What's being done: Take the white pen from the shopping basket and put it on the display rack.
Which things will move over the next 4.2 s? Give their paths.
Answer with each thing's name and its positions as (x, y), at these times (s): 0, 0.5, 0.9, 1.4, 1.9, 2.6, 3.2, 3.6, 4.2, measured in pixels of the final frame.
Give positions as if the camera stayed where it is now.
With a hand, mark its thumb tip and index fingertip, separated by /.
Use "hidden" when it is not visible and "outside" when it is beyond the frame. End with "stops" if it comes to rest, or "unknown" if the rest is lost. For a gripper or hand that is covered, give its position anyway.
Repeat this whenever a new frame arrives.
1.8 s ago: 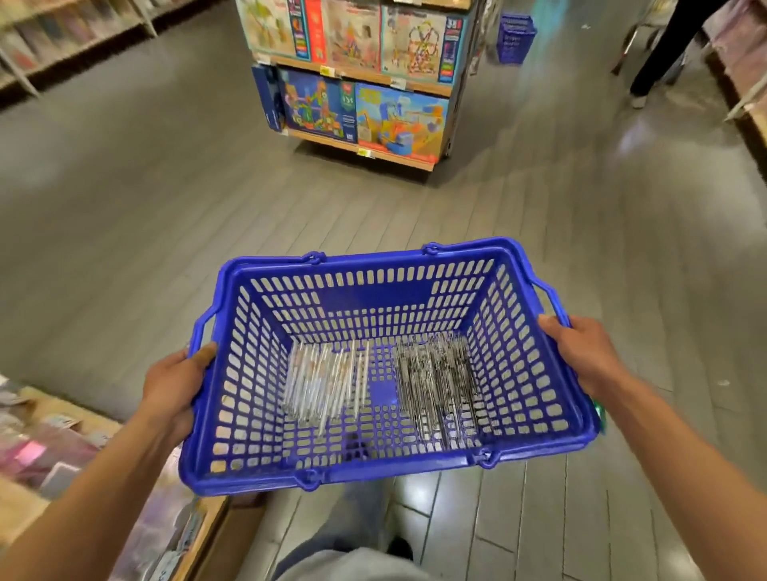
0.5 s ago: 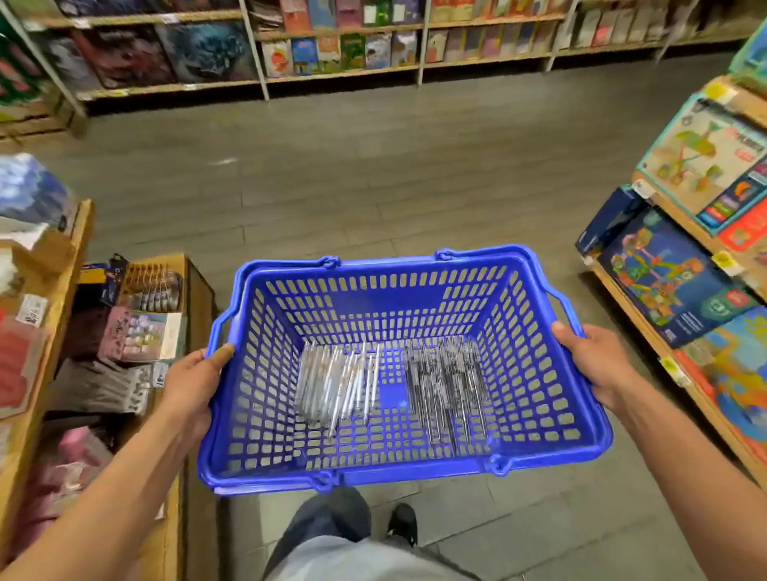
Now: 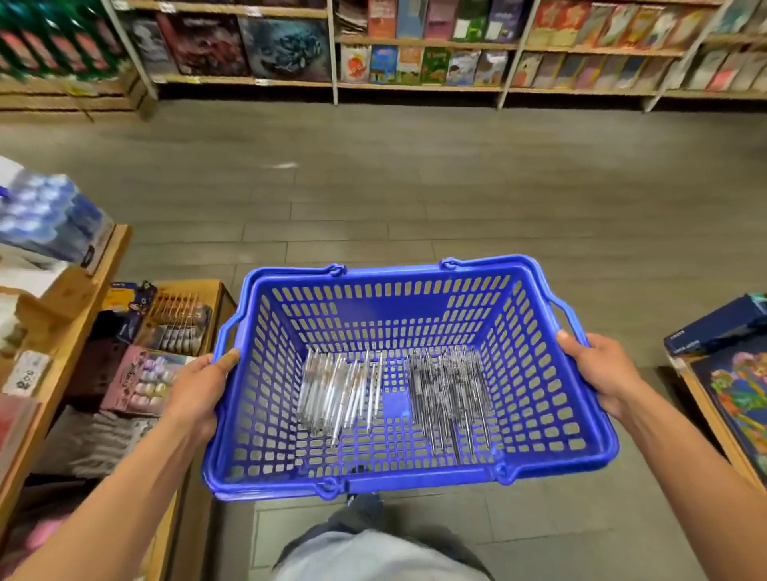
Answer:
blue shopping basket: (401, 381) (365, 262) (335, 223) (293, 271) (283, 338) (275, 378) (274, 382) (274, 380) (279, 377)
bunch of white pens: (340, 392) (317, 289) (298, 268) (271, 328) (277, 387) (272, 415) stops
left hand: (239, 351)/(241, 363) (228, 248)/(229, 255) (225, 248)/(233, 249) (223, 342)/(227, 343) (242, 420)/(251, 420) (257, 446)/(260, 441) (257, 451)/(262, 450) (255, 451)/(257, 458) (250, 431)/(255, 427)
right hand: (555, 332)/(551, 348) (464, 193)/(462, 207) (388, 139)/(391, 149) (299, 176)/(304, 183) (275, 253)/(279, 255) (269, 309)/(270, 310) (268, 312)/(271, 313) (268, 316)/(266, 309) (264, 350)/(262, 352)

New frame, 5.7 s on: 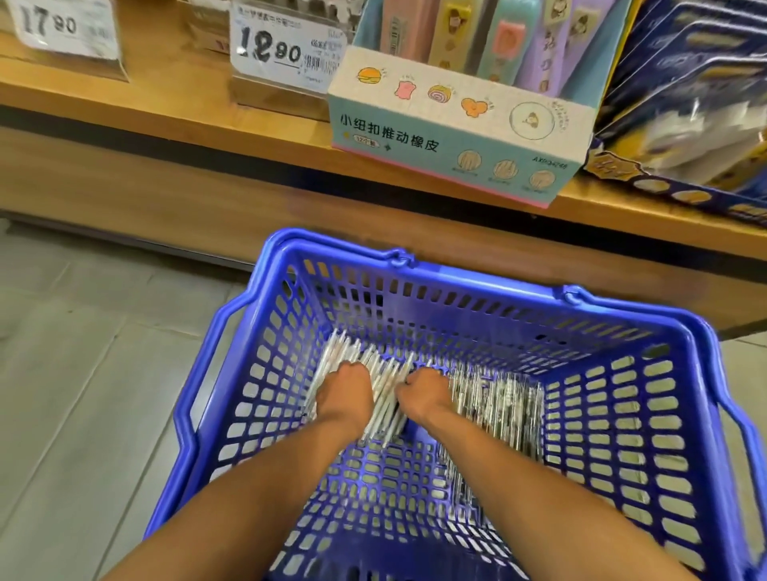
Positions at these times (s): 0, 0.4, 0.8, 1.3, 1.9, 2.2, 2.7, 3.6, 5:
bunch of white pens: (366, 386) (366, 386) (348, 394) (325, 385) (331, 385) (325, 386) (323, 387) (334, 392) (333, 391)
left hand: (354, 390)/(352, 381) (351, 373)/(336, 351) (344, 377)/(360, 372) (344, 363)/(332, 364) (353, 365)/(323, 356) (356, 359)/(329, 359) (348, 358)/(330, 364) (372, 356)/(348, 360) (362, 358)/(316, 352)
right hand: (401, 383)/(406, 398) (400, 377)/(404, 394) (353, 389)/(354, 391) (408, 394)/(405, 404) (408, 393)/(437, 388) (371, 401)/(380, 387) (381, 399)/(378, 406) (341, 400)/(349, 397) (336, 396)/(347, 398)

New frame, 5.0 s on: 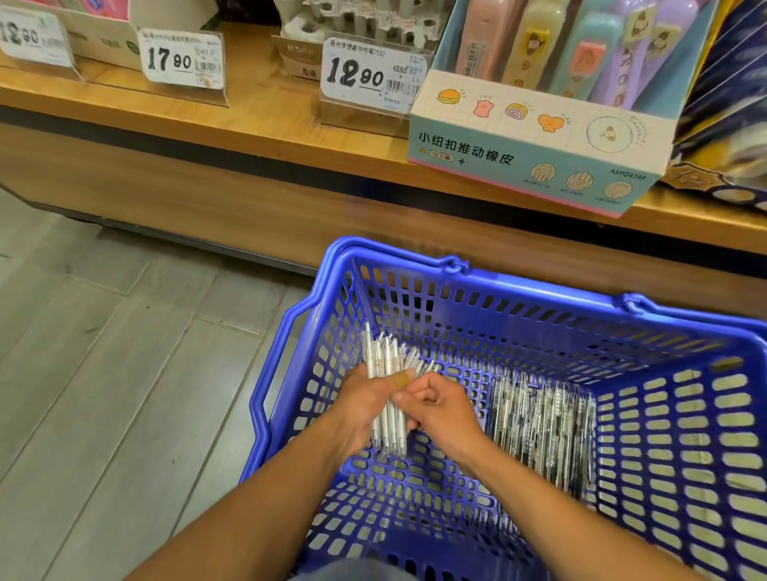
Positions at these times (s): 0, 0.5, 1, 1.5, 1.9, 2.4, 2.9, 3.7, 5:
left hand: (416, 361)/(368, 353) (401, 369)/(385, 363) (393, 369)/(364, 360) (407, 359)/(365, 356) (396, 365)/(372, 365) (399, 381)/(363, 367) (402, 373)/(360, 365) (424, 397)/(399, 375) (412, 359)/(366, 359)
right hand: (391, 396)/(401, 398) (427, 395)/(429, 410) (419, 385)/(418, 397) (382, 399)/(394, 399) (419, 392)/(418, 405) (405, 385)/(411, 401) (401, 390)/(407, 401) (401, 359)/(401, 365) (398, 393)/(399, 389)

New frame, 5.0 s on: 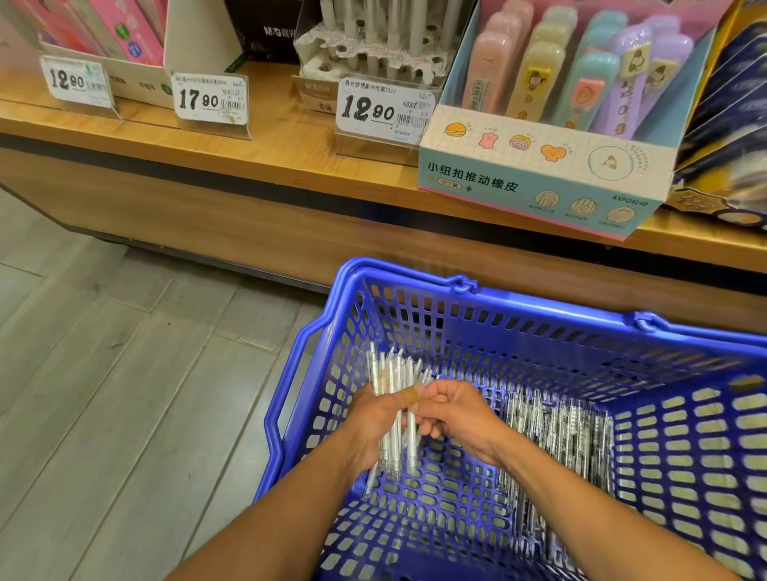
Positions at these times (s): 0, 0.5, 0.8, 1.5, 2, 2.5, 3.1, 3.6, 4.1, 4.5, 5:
left hand: (423, 377)/(378, 376) (413, 405)/(389, 397) (417, 402)/(386, 395) (424, 390)/(388, 384) (417, 404)/(395, 393) (428, 388)/(391, 379) (416, 401)/(377, 383) (420, 402)/(387, 389) (424, 398)/(369, 384) (417, 404)/(373, 390) (419, 408)/(374, 391)
right hand: (409, 410)/(411, 406) (431, 409)/(436, 409) (425, 404)/(437, 418) (401, 417)/(411, 416) (417, 404)/(427, 419) (417, 411)/(418, 410) (426, 398)/(432, 403) (418, 414)/(422, 405) (407, 420)/(410, 402) (413, 405)/(419, 397) (415, 402)/(426, 407)

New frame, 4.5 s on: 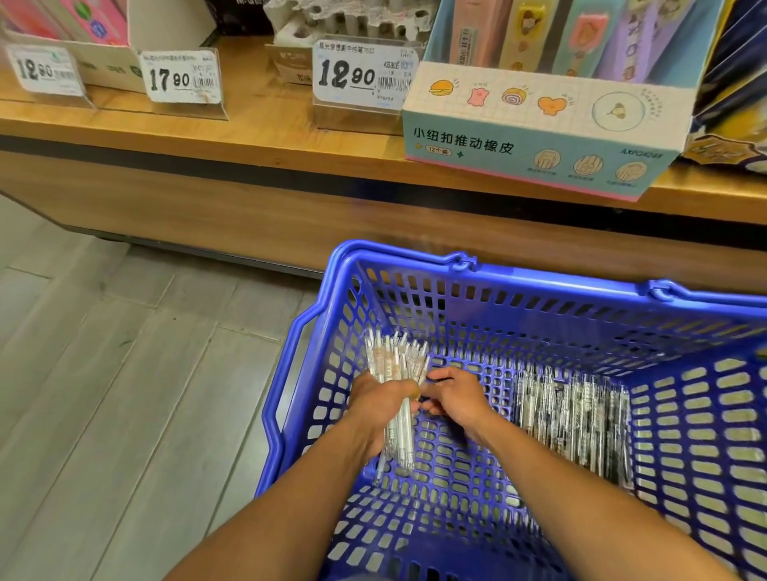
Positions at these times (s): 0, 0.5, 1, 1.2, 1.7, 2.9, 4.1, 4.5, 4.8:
bunch of white pens: (395, 398) (396, 399) (402, 401) (404, 401) (396, 397) (404, 401) (383, 408) hidden hidden
left hand: (422, 389)/(378, 376) (425, 392)/(380, 376) (428, 383)/(376, 372) (440, 380)/(387, 374) (432, 389)/(396, 376) (440, 402)/(401, 375) (451, 395)/(386, 372) unknown
right hand: (420, 389)/(426, 381) (422, 386)/(434, 390) (421, 404)/(417, 393) (422, 400)/(419, 389) (446, 367)/(461, 369) (419, 383)/(417, 383) (542, 419)/(537, 424) unknown

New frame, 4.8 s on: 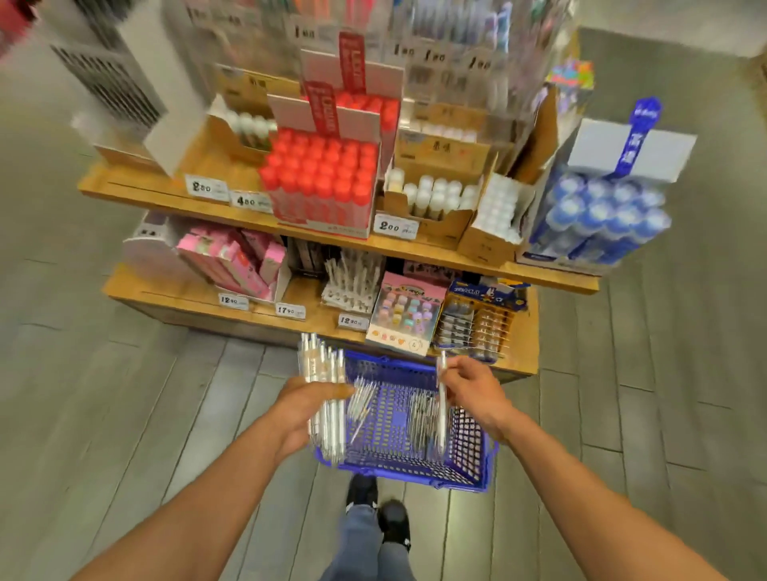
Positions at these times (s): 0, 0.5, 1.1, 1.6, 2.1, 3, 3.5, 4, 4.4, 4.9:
bunch of white pens: (325, 395) (143, 403) outside outside outside outside outside outside outside outside
white pen: (442, 401) (292, 351) (62, 199) (90, 69) (87, 8) outside outside hidden hidden hidden
left hand: (352, 399)/(351, 387) (188, 389)/(179, 375) outside outside/(11, 80) outside/(26, 31) outside outside outside outside outside
right hand: (440, 373)/(438, 377) (284, 318)/(282, 322) (58, 163)/(54, 167) (85, 39)/(93, 48) outside outside outside outside outside outside

